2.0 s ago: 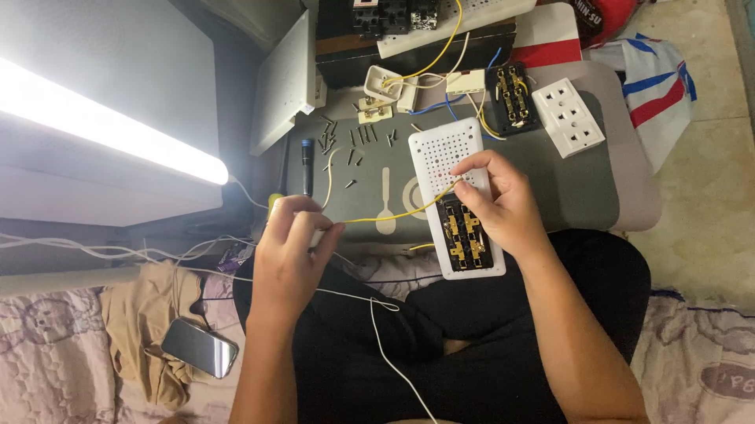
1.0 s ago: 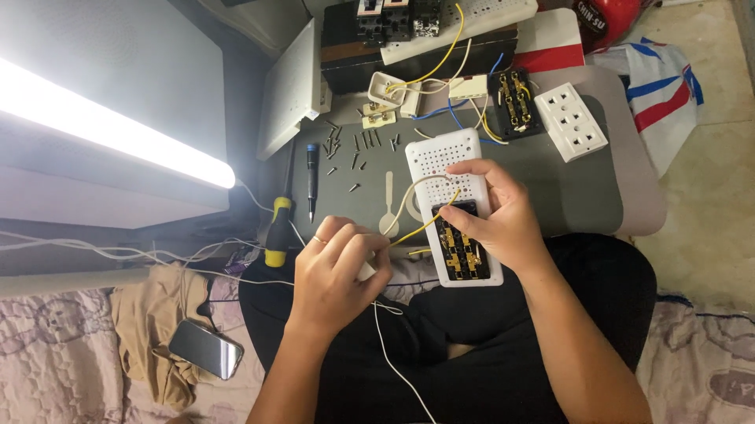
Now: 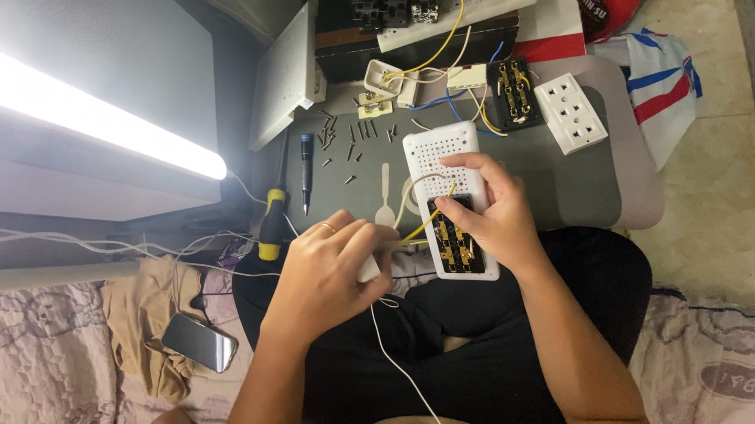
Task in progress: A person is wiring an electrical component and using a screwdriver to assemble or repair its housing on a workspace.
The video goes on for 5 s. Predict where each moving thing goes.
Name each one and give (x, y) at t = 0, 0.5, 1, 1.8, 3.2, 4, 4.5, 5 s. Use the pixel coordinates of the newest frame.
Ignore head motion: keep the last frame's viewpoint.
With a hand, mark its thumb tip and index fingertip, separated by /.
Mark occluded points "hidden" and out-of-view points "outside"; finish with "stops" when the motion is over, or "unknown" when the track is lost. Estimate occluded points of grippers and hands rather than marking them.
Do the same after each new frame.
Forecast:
white perforated mounting board with socket base: (451, 200) (446, 203) (438, 212) (435, 215) (437, 212) (429, 187) (429, 182) (431, 181)
white switch with green rocker and wires: (369, 267) (384, 274) (365, 212) (372, 212) (436, 194) (431, 186) stops
left hand: (388, 253)/(386, 243) (402, 278)/(408, 259) (387, 196)/(373, 188) (407, 220)/(384, 182) (440, 213)/(424, 172) (416, 201)/(416, 165) (416, 203)/(414, 170) (422, 206)/(416, 171)
right hand: (441, 200)/(447, 165) (455, 184)/(441, 165) (451, 197)/(438, 172) (430, 214)/(429, 169) (453, 200)/(455, 154) (442, 194)/(454, 173) stops

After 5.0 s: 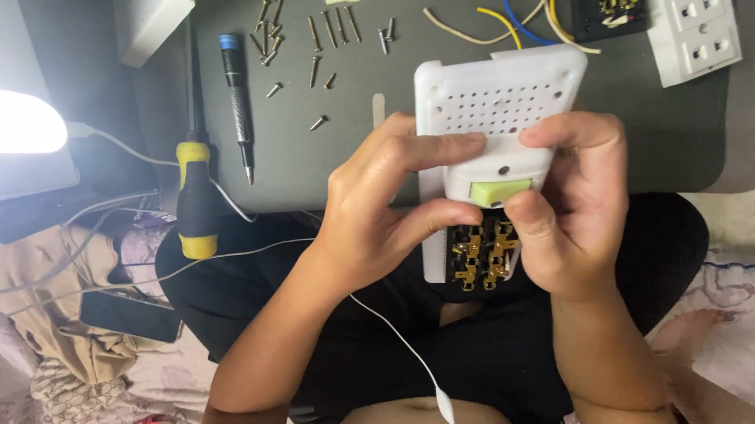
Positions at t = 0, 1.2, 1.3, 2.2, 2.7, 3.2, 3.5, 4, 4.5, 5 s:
white perforated mounting board with socket base: (488, 163) (487, 162) (486, 161) (484, 161) (497, 163) (475, 177) (487, 181) (491, 187) (486, 174) (482, 173)
white switch with green rocker and wires: (499, 177) (495, 172) (496, 172) (493, 174) (508, 156) (474, 156) (479, 160) (484, 162) (486, 146) (485, 144)
left hand: (475, 217)/(464, 145) (475, 212)/(460, 140) (474, 214)/(460, 142) (474, 215)/(459, 144) (405, 145)/(396, 93) (321, 60)/(299, 60) (310, 53)/(297, 55) (307, 51)/(306, 40) (342, 42)/(326, 34) (333, 38)/(327, 25)
right hand: (521, 199)/(541, 143) (524, 189)/(535, 136) (522, 192)/(537, 136) (522, 192)/(537, 137) (530, 171)/(552, 124) (488, 159)/(505, 117) (499, 159)/(508, 120) (499, 165)/(499, 130) (499, 150)/(506, 110) (500, 147)/(507, 113)

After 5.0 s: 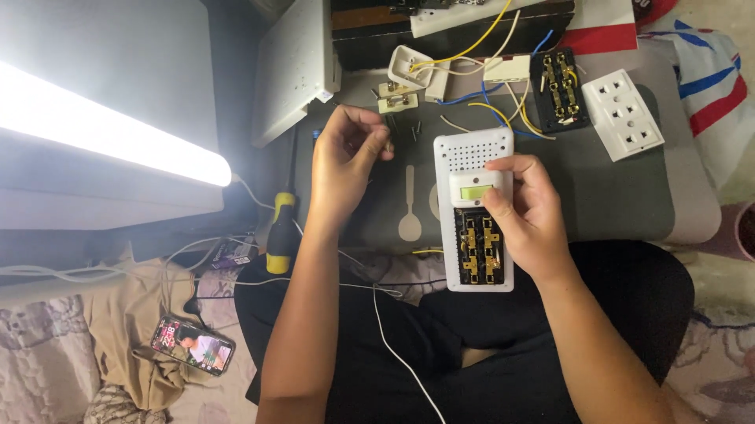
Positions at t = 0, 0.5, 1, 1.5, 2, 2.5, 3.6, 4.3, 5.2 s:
white perforated mounting board with socket base: (477, 208) (526, 191) (542, 189) (545, 197) (528, 203) (488, 214) (483, 214) (474, 212) (479, 215)
white switch with green rocker and wires: (477, 190) (540, 159) (556, 155) (559, 161) (540, 168) (490, 182) (482, 186) (479, 182) (484, 206)
left hand: (383, 130)/(380, 123) (408, 144)/(430, 128) (448, 90)/(456, 90) (438, 88)/(441, 97) (441, 89)/(449, 98) (348, 137)/(347, 140) (394, 131)/(383, 130) unknown
right hand: (485, 190)/(490, 171) (554, 163)/(564, 141) (568, 155)/(570, 133) (570, 165)/(569, 144) (548, 168)/(548, 143) (495, 181)/(496, 159) (490, 185)/(493, 164) (492, 184)/(493, 166) (496, 212)/(506, 187)

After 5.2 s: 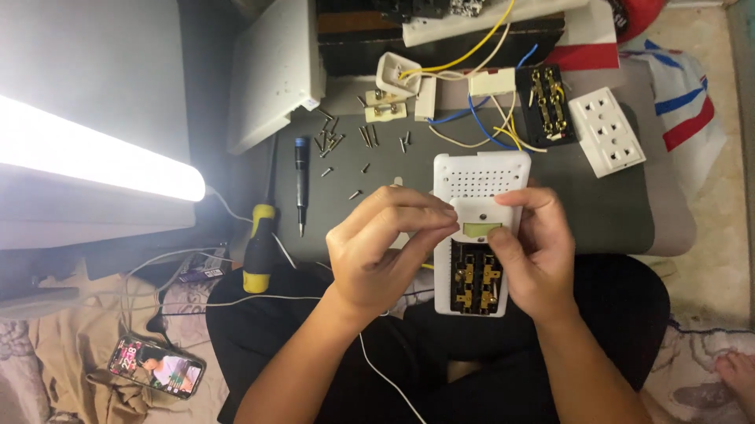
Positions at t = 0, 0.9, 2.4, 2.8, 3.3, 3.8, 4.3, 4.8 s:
white perforated mounting board with socket base: (477, 233) (474, 235) (480, 226) (479, 226) (459, 236) stops
white switch with green rocker and wires: (481, 224) (478, 219) (477, 215) (478, 206) (455, 214) (459, 213) stops
small black screwdriver with blue cap: (302, 183) (302, 183) (302, 183) (323, 187) (366, 197) (410, 213) (419, 219) (414, 226)
metal screw: (457, 219) hidden (476, 206) (478, 197) (452, 204) (455, 203) stops
left hand: (456, 223)/(447, 222) (469, 232)/(475, 225) (408, 189)/(406, 180) (298, 180)/(285, 158) (359, 199)/(315, 144) (407, 217)/(382, 182) (417, 226)/(402, 198) (403, 239)/(383, 221)
right hand: (494, 230)/(503, 204) (490, 232)/(497, 205) (486, 220)/(500, 196) (490, 211)/(500, 188) (462, 215)/(466, 192) (462, 218)/(467, 195) (463, 221)/(467, 197) (468, 221)/(472, 197)

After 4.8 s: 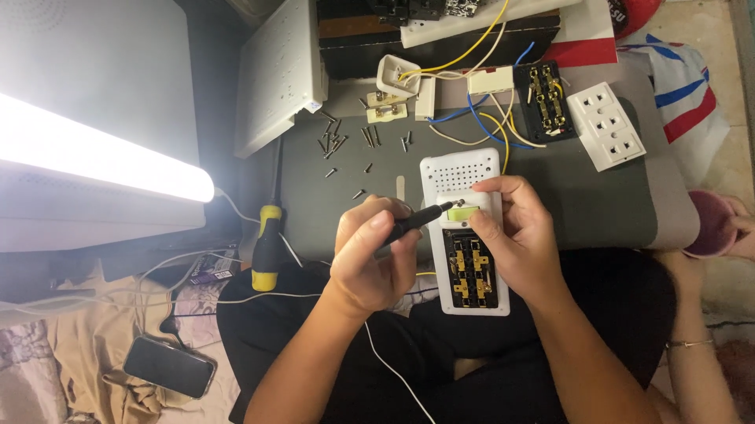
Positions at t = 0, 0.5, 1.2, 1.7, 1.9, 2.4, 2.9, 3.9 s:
white perforated mounting board with socket base: (466, 231) (466, 232) (475, 233) (475, 234) (474, 233) (480, 234) (522, 205) (542, 176)
white switch with green rocker and wires: (464, 211) (464, 215) (472, 211) (470, 207) (470, 209) (473, 210) (515, 195) (515, 188)
small black screwdriver with blue cap: (415, 220) (411, 217) (434, 238) (434, 227) (432, 227) (431, 228) (439, 232) (451, 239)
metal screw: (460, 203) (462, 205) (469, 202) (468, 199) (465, 200) (466, 203) (503, 191) (493, 205)
left hand: (404, 233)/(384, 214) (407, 232)/(392, 214) (432, 280)/(453, 252) (431, 246)/(430, 242) (433, 248)/(429, 243) (437, 242)/(414, 239) (421, 255)/(419, 233) (447, 247)/(468, 213)
right hand: (469, 215)/(473, 192) (469, 219)/(473, 196) (477, 217)/(483, 194) (480, 213)/(485, 195) (476, 214)/(481, 195) (479, 216)/(485, 197) (514, 208)/(534, 187) (507, 210)/(527, 207)

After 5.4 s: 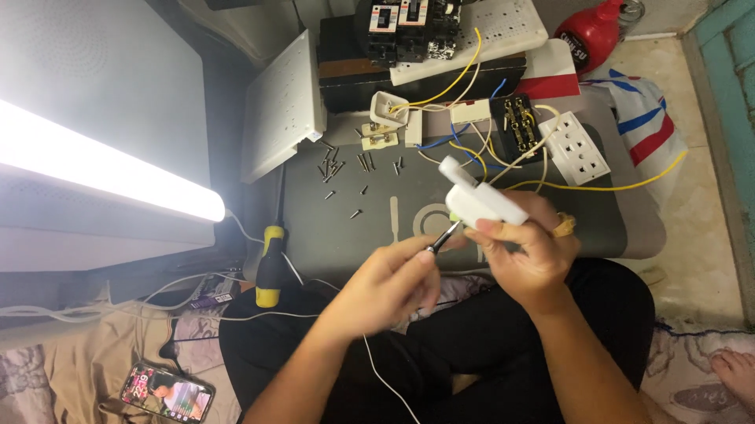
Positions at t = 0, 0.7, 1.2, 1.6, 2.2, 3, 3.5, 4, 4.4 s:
white perforated mounting board with socket base: (486, 193) (506, 180) (523, 179) (522, 177) (520, 186) (505, 212) (500, 213) (488, 214) (484, 223)
white switch with green rocker and wires: (472, 207) (484, 198) (510, 194) (507, 190) (506, 198) (488, 229) (483, 229) (475, 230) (475, 238)
small black screwdriver with blue cap: (435, 246) (344, 208) (290, 201) (305, 224) stops
large yellow and black screwdriver: (274, 239) (274, 239) (274, 239) (271, 248) (290, 309) (397, 358) (390, 355) (376, 344) (383, 364)
left hand: (432, 255)/(456, 241) (354, 234)/(349, 222) (296, 233)/(295, 183) (283, 262)/(271, 221) (289, 322)/(276, 292) (376, 369)/(377, 333) (365, 365)/(377, 332) (357, 357)/(355, 329) (356, 373)/(371, 356)
right hand: (467, 222)/(480, 221) (473, 223)/(500, 218) (506, 221)/(561, 209) (501, 211)/(547, 169) (503, 217)/(530, 176) (471, 238)/(497, 182) (464, 248)/(481, 192) (458, 253)/(484, 218) (461, 262)/(497, 239)

